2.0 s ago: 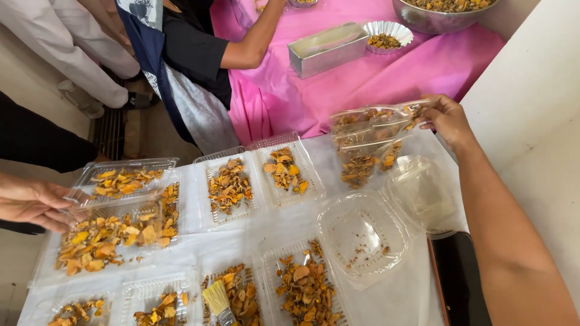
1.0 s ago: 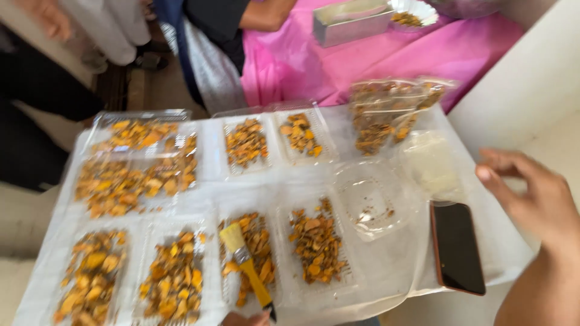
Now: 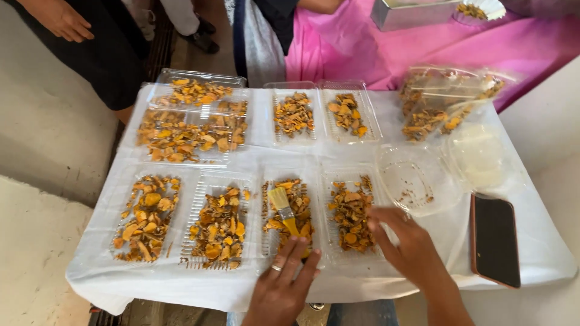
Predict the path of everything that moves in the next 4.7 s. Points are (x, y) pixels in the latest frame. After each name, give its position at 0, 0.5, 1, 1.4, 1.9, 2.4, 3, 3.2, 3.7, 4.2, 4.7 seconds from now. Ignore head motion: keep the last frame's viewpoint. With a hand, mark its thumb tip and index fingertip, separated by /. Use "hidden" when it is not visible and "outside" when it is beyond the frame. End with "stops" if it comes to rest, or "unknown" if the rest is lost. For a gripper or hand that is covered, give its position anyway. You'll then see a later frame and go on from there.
yellow-handled paintbrush: (290, 223) (279, 236) (304, 262) (331, 255) (324, 269) (316, 266) (341, 267) (329, 261) (308, 256) stops
dried turmeric slice: hidden hidden (348, 203) (354, 206) (361, 211) (357, 217) (387, 200) (396, 195) (418, 183) (415, 197) (415, 197)
left hand: (321, 272)/(319, 252) (299, 233)/(287, 212) (316, 269)/(310, 246) (350, 253)/(346, 237) (341, 257)/(345, 250) (331, 260)/(330, 240) (357, 257)/(359, 246) (340, 249)/(349, 242) (323, 250)/(323, 233) (321, 252)/(321, 234) (319, 249)/(317, 232)
right hand: (373, 228)/(368, 212) (355, 206)/(349, 200) (356, 210)/(352, 208) (361, 216)/(360, 214) (367, 219)/(367, 218) (360, 229)/(360, 222) (365, 231)/(367, 203) (367, 230)/(372, 204) (430, 188)/(428, 175) (356, 205)/(360, 212) (353, 206)/(361, 206)

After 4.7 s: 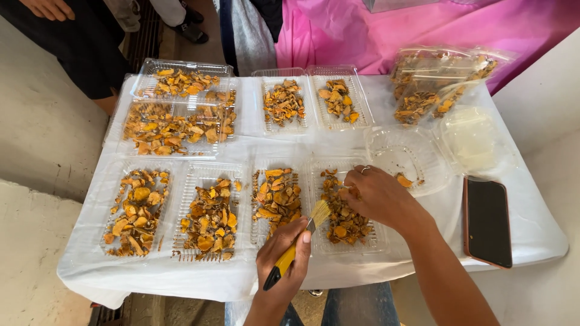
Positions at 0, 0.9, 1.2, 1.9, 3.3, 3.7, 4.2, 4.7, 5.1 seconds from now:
yellow-handled paintbrush: (295, 245) (316, 241) (321, 244) (313, 244) (297, 242) (317, 252) (326, 248) (310, 238) (302, 235)
dried turmeric slice: hidden (352, 207) (356, 201) (353, 209) (405, 167) stops
dried turmeric slice: hidden hidden hidden hidden hidden (356, 202) (359, 204) (363, 214) (395, 191)
left hand: (307, 238)/(305, 221) (326, 229)/(325, 219) (329, 231)/(329, 221) (328, 233)/(328, 219) (311, 235)/(309, 219) (330, 235)/(329, 226) (337, 234)/(338, 225) (324, 228)/(329, 224) (314, 226)/(317, 220)
right hand: (343, 193)/(351, 192) (359, 213)/(354, 212) (362, 207)/(359, 208) (360, 219)/(361, 217) (353, 204)/(346, 197) (365, 206)/(355, 201) (366, 211)/(358, 202) (365, 223)/(365, 216) (403, 196)/(401, 189)

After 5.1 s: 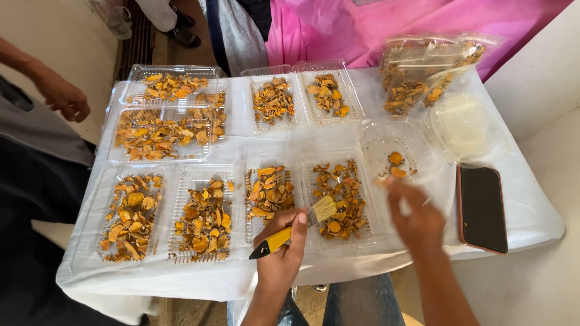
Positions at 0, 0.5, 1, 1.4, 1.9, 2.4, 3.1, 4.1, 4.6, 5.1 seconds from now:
yellow-handled paintbrush: (292, 230) (282, 229) (285, 232) (313, 240) (293, 235) (302, 233) (289, 236) (304, 250) (315, 247) (289, 242)
dried turmeric slice: (385, 182) (403, 164) (403, 164) (403, 164) (403, 164) (403, 164) hidden hidden hidden hidden
dried turmeric slice: hidden hidden (338, 189) (349, 189) (344, 189) (343, 188) (395, 156) (395, 156) (395, 156) hidden
dried turmeric slice: hidden hidden hidden hidden hidden hidden hidden (343, 202) (347, 199) (406, 159)
left hand: (303, 220)/(307, 214) (293, 219)/(296, 212) (296, 223)/(297, 211) (324, 229)/(323, 220) (304, 225)/(303, 212) (314, 223)/(314, 209) (300, 226)/(299, 215) (315, 239)/(312, 226) (324, 233)/(325, 223) (299, 230)/(299, 219)
right hand: (394, 187)/(391, 180) (354, 203)/(347, 192) (346, 195)/(344, 189) (357, 189)/(355, 187) (354, 201)/(351, 196) (350, 196)/(345, 196) (385, 180)/(386, 174) (347, 206)/(342, 202) (348, 211)/(353, 195) (415, 166)/(415, 159)

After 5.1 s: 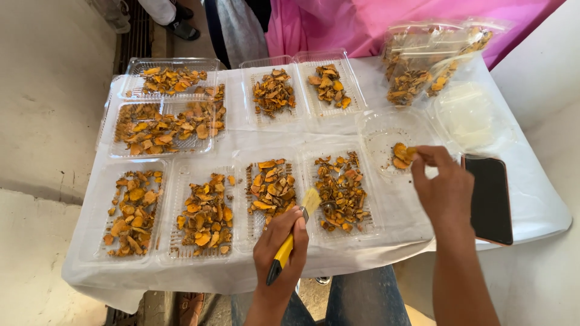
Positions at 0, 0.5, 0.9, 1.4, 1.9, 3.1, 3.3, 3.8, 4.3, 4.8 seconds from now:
yellow-handled paintbrush: (292, 237) (291, 240) (308, 229) (322, 237) (300, 240) (279, 229) (305, 233) (313, 238) (310, 231) (291, 233)
dried turmeric slice: hidden hidden (349, 179) (347, 184) (350, 180) (407, 158) (407, 158) hidden hidden hidden
dried turmeric slice: hidden hidden hidden hidden hidden hidden (337, 193) (350, 189) (342, 188) (418, 139)
left hand: (301, 225)/(302, 214) (299, 228)/(301, 216) (323, 220)/(320, 207) (335, 222)/(333, 210) (310, 228)/(311, 216) (288, 218)/(285, 205) (312, 221)/(311, 212) (324, 227)/(324, 217) (319, 214)/(316, 207) (301, 220)/(300, 208)
right hand: (420, 158)/(420, 151) (355, 176)/(360, 176) (356, 181)/(355, 176) (350, 186)/(353, 186) (357, 186)/(356, 181) (330, 197)/(331, 195) (340, 195)/(341, 195) (354, 190)/(357, 188) (347, 193)/(348, 184) (426, 144)/(423, 139)

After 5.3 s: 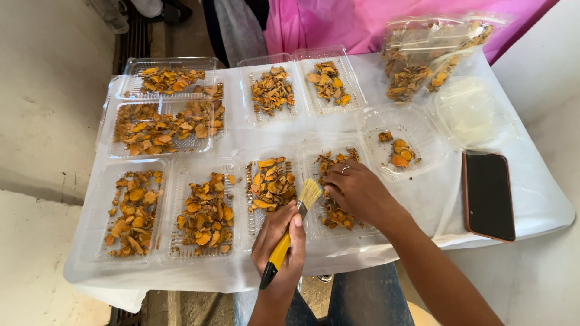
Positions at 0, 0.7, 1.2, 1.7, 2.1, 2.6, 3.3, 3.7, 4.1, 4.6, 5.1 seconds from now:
yellow-handled paintbrush: (289, 235) (309, 229) (316, 220) (296, 229) (324, 223) (279, 228) (284, 237) (296, 239) (307, 233) (318, 251) (298, 239)
dried turmeric slice: hidden (343, 179) (345, 183) (345, 181) (347, 184) (405, 150) hidden hidden hidden hidden hidden
dried turmeric slice: hidden hidden hidden hidden hidden hidden (330, 204) (349, 194) (351, 191) (351, 190) (401, 149)
left hand: (297, 221)/(298, 211) (320, 217)/(317, 206) (327, 212)/(327, 200) (306, 216)/(305, 203) (334, 211)/(336, 201) (289, 216)/(289, 203) (293, 224)/(295, 210) (305, 227)/(306, 216) (315, 222)/(318, 210) (331, 239)/(328, 224) (307, 226)/(307, 216)
right hand: (326, 188)/(325, 180) (347, 180)/(341, 182) (351, 185)/(345, 183) (349, 190)/(350, 183) (348, 195)/(358, 183) (408, 158)/(419, 152) (336, 208)/(334, 202) (359, 195)/(355, 190) (358, 192)/(356, 191) (357, 193)/(362, 194) (401, 157)/(406, 148)

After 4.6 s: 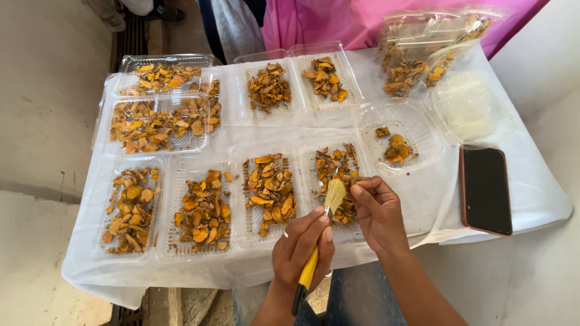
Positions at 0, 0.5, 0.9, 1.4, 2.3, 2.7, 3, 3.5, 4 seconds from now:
yellow-handled paintbrush: (315, 246) (295, 235) (294, 235) (295, 234) (302, 235) (320, 238) (301, 231) (302, 221) (298, 222)
dried turmeric slice: (349, 186) (399, 144) hidden hidden hidden hidden hidden hidden hidden
dried turmeric slice: hidden hidden hidden (339, 190) (345, 188) (347, 193) (397, 142) stops
left hand: (328, 234)/(325, 220) (304, 222)/(305, 211) (302, 224)/(301, 212) (304, 223)/(303, 211) (311, 224)/(312, 209) (328, 224)/(326, 213) (309, 219)/(310, 208) (314, 215)/(310, 201) (311, 216)/(306, 200)
right hand: (355, 189)/(360, 189) (399, 152)/(404, 144) (343, 202)/(338, 189) (344, 193)/(343, 189) (350, 196)/(354, 192) (347, 198)/(354, 192) (406, 153)/(404, 145) (338, 191)/(335, 180) (341, 190)/(339, 185)

